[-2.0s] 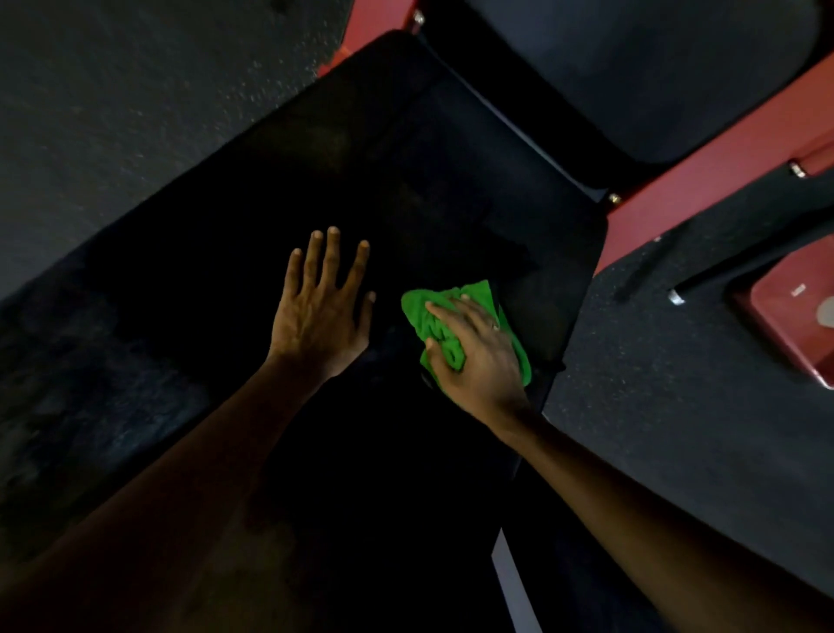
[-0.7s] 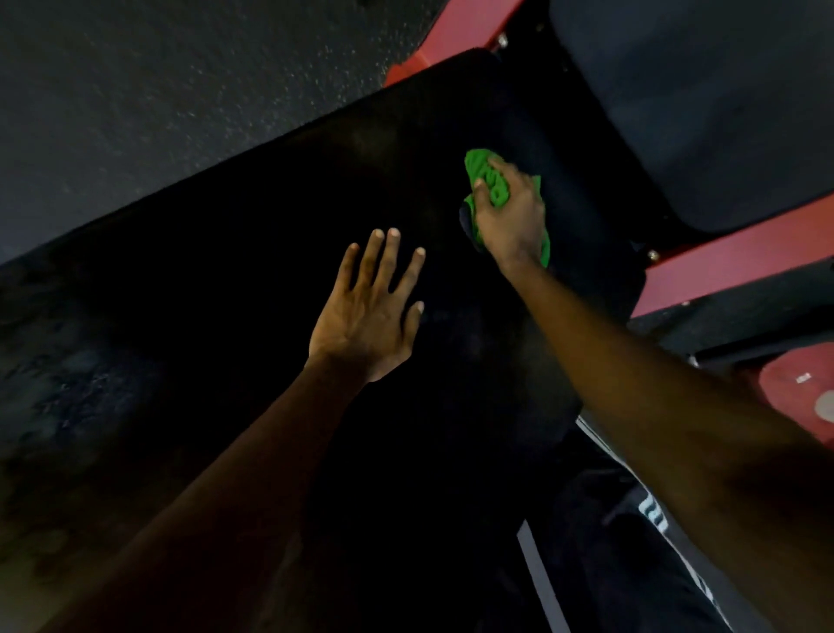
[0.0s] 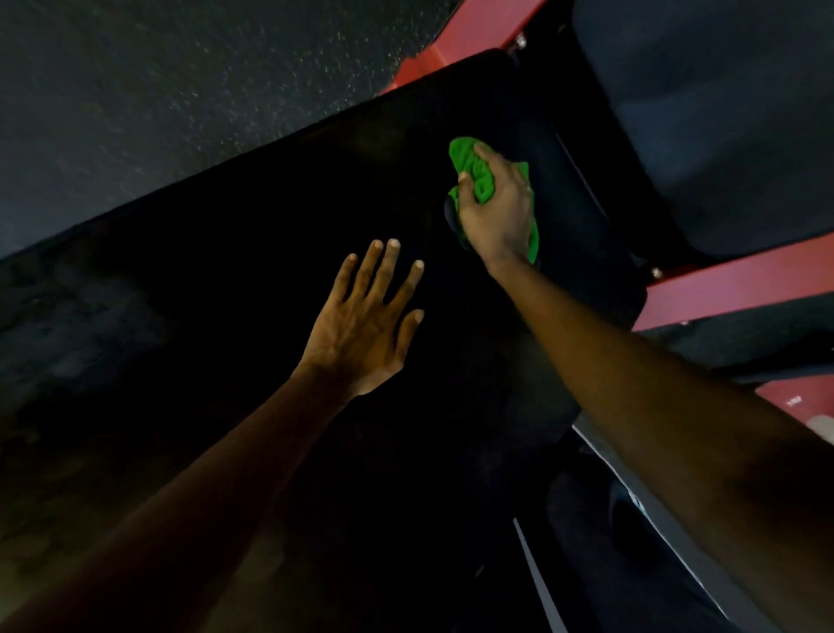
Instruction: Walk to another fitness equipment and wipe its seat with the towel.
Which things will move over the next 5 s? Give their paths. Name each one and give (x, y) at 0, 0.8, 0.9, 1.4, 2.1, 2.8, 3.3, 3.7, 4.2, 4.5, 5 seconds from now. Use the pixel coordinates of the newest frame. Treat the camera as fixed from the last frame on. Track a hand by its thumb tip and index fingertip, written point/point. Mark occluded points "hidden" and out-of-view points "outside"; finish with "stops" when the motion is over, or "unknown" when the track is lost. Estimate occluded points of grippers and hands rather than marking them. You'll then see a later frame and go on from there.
green towel with dark trim: (490, 196) (442, 159) (428, 175) (412, 96) (339, 111) (402, 113) (436, 113) (469, 112) (456, 105) (476, 66) (443, 69)
left hand: (414, 308)/(408, 256) (336, 244)/(334, 185) (338, 244)/(334, 183) (338, 241)/(333, 179) (338, 238)/(331, 176) (339, 237)/(330, 174) (345, 232)/(338, 175) (387, 158)/(385, 109) (391, 161)/(401, 118) (395, 165)/(400, 120) (399, 165)/(398, 115)
right hand: (466, 185)/(475, 157) (418, 146)/(419, 115) (404, 166)/(402, 136) (387, 86)/(385, 66) (298, 113)/(304, 109) (384, 110)/(389, 90) (424, 113)/(435, 92) (451, 103)/(471, 90) (421, 117)/(450, 78) (450, 47)/(479, 36) (424, 50)/(433, 45)

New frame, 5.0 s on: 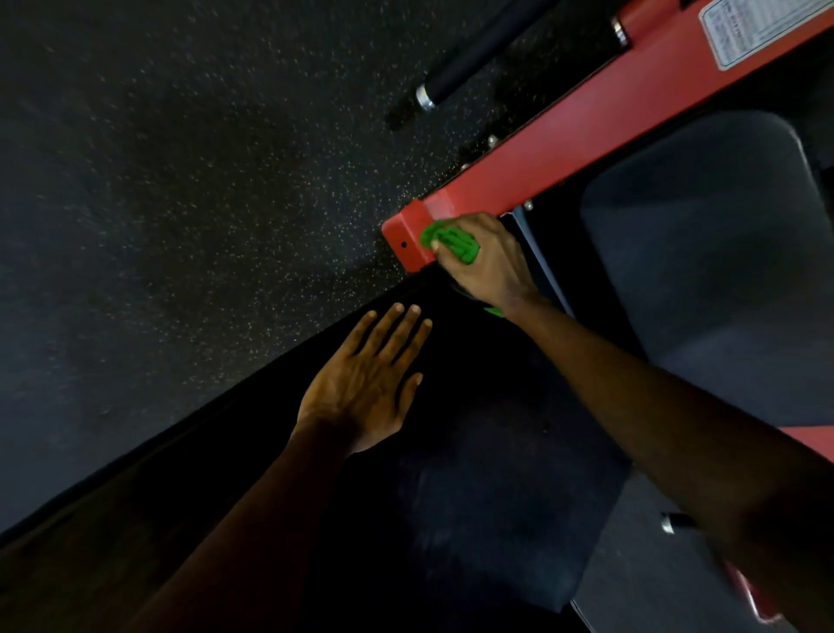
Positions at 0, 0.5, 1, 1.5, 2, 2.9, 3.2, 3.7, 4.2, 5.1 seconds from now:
green towel with dark trim: (461, 255) (531, 304) (539, 284) (495, 286) (524, 328) (528, 322) (573, 435) (554, 385) (591, 394) (597, 473)
left hand: (417, 371)/(418, 315) (419, 368)/(420, 308) (418, 370)/(421, 311) (419, 371)/(423, 311) (419, 374)/(423, 315) (421, 378)/(422, 318) (450, 391)/(448, 337) (471, 396)/(472, 339) (471, 396)/(469, 339) (519, 442)/(520, 389)
right hand: (445, 240)/(452, 228) (522, 285)/(540, 282) (533, 268)/(550, 265) (469, 274)/(487, 256) (506, 308)/(519, 296) (517, 312)/(531, 295) (558, 421)/(574, 407) (542, 373)/(559, 356) (573, 378)/(590, 368) (591, 453)/(608, 439)

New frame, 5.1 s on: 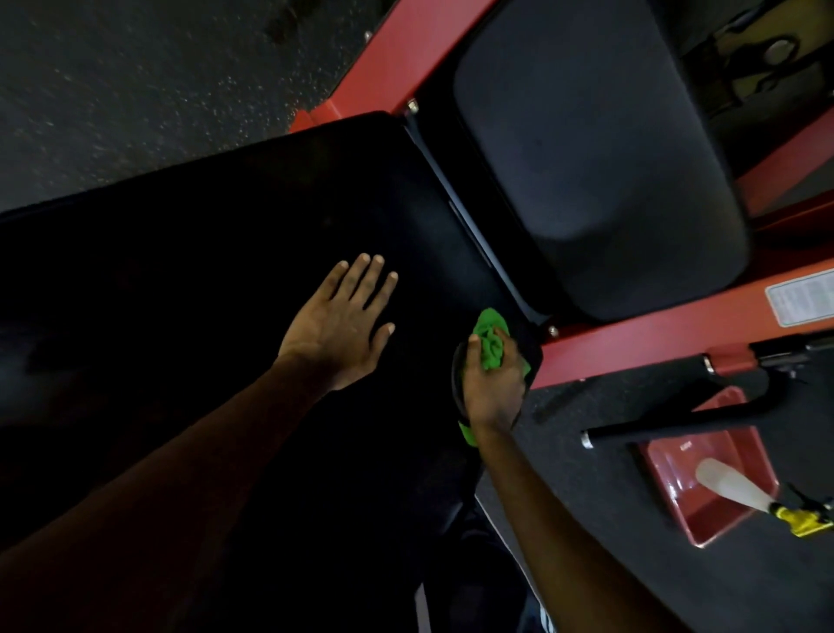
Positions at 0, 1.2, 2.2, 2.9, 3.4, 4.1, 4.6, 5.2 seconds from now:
green towel with dark trim: (489, 362) (396, 232) (355, 194) (453, 290) (493, 359) (493, 382) (479, 421) (495, 378)
left hand: (391, 319)/(389, 261) (315, 283)/(292, 215) (320, 280)/(293, 209) (320, 284)/(295, 212) (320, 287)/(299, 217) (407, 336)/(411, 285) (406, 336)/(410, 281) (412, 335)/(416, 279)
right hand: (479, 338)/(500, 328) (374, 222)/(389, 196) (340, 194)/(348, 163) (446, 270)/(466, 255) (480, 341)/(502, 324) (485, 359)/(501, 342) (469, 413)/(486, 393) (485, 364)/(501, 349)

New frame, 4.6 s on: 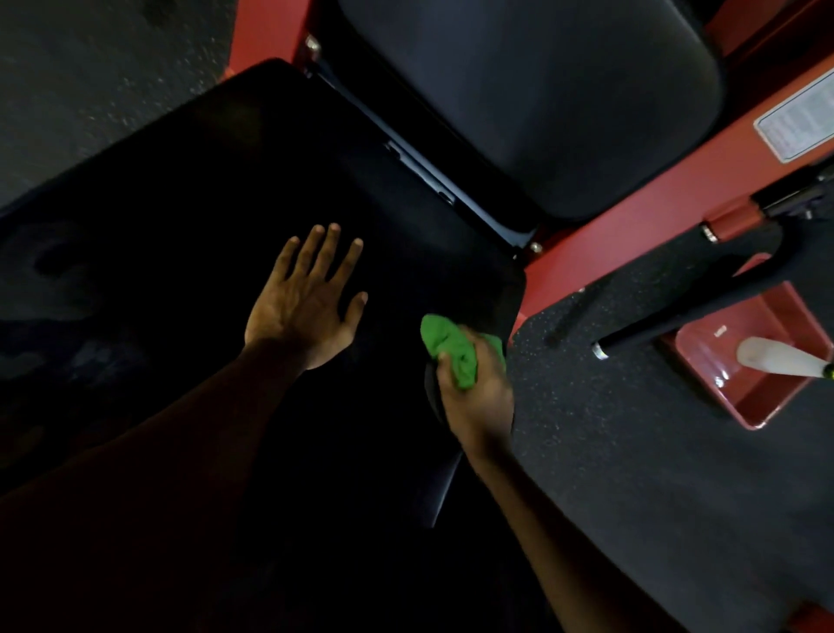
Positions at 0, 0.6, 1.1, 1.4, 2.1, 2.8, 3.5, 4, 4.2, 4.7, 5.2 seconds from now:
green towel with dark trim: (459, 359) (467, 311) (480, 331) (497, 326) (519, 291) (529, 281) (503, 345) (482, 408) (481, 362) (413, 332) (404, 296)
left hand: (359, 293)/(348, 235) (363, 290)/(352, 230) (364, 293)/(358, 239) (432, 337)/(441, 293) (445, 342)/(443, 290) (445, 345)/(443, 291) (441, 340)/(445, 290) (418, 333)/(416, 283) (354, 345)/(331, 282) (341, 347)/(323, 284) (341, 343)/(323, 280)
right hand: (444, 354)/(461, 329) (452, 300)/(467, 279) (464, 328)/(482, 310) (489, 309)/(501, 298) (525, 280)/(534, 277) (535, 273)/(538, 272) (509, 329)/(520, 322) (465, 397)/(487, 378) (463, 346)/(481, 331) (382, 306)/(395, 291) (411, 270)/(450, 265)

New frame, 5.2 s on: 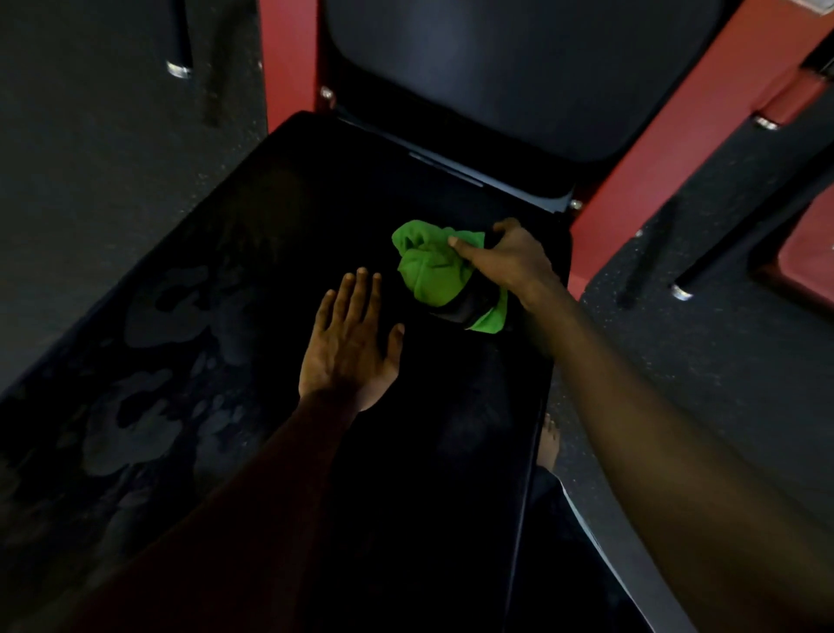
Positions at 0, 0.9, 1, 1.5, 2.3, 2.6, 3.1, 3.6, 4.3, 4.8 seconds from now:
green towel with dark trim: (447, 273) (432, 195) (434, 245) (425, 249) (432, 236) (422, 220) (320, 164) (403, 169) (467, 189) (437, 187)
left hand: (396, 321)/(370, 272) (398, 321)/(371, 273) (399, 321)/(370, 273) (397, 319)/(370, 270) (365, 301)/(346, 261) (306, 276)/(277, 237) (308, 272)/(278, 232) stops
right hand: (446, 243)/(486, 236) (434, 251)/(425, 219) (427, 300)/(421, 268) (385, 252)/(395, 208) (400, 240)/(420, 206) (390, 225)/(419, 201) (281, 170)/(304, 152) (377, 156)/(408, 151) (437, 180)/(470, 179) (413, 183)/(443, 181)

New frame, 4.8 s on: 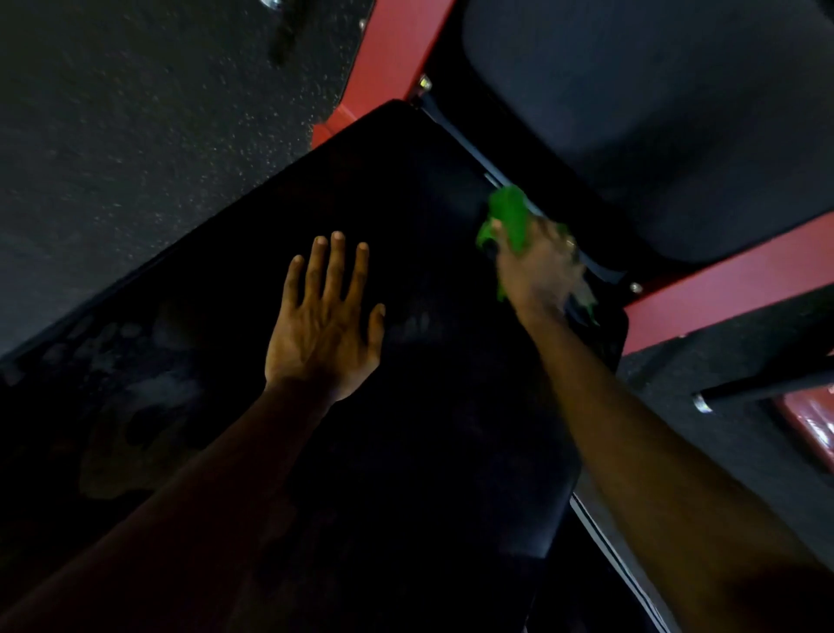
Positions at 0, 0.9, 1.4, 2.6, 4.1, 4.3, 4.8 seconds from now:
green towel with dark trim: (521, 239) (602, 296) (455, 246) (549, 308) (500, 325) (575, 372) (217, 225)
left hand: (376, 304)/(352, 242) (376, 305)/(352, 242) (340, 301)/(313, 243) (282, 331)/(256, 263) (214, 397)/(187, 329) (220, 396)/(186, 328) (224, 396)/(189, 321)
right hand: (501, 230)/(526, 232) (582, 277)/(611, 284) (433, 247)/(464, 231) (536, 298)/(562, 301) (489, 329)/(518, 322) (551, 359)/(583, 364) (159, 221)/(208, 197)

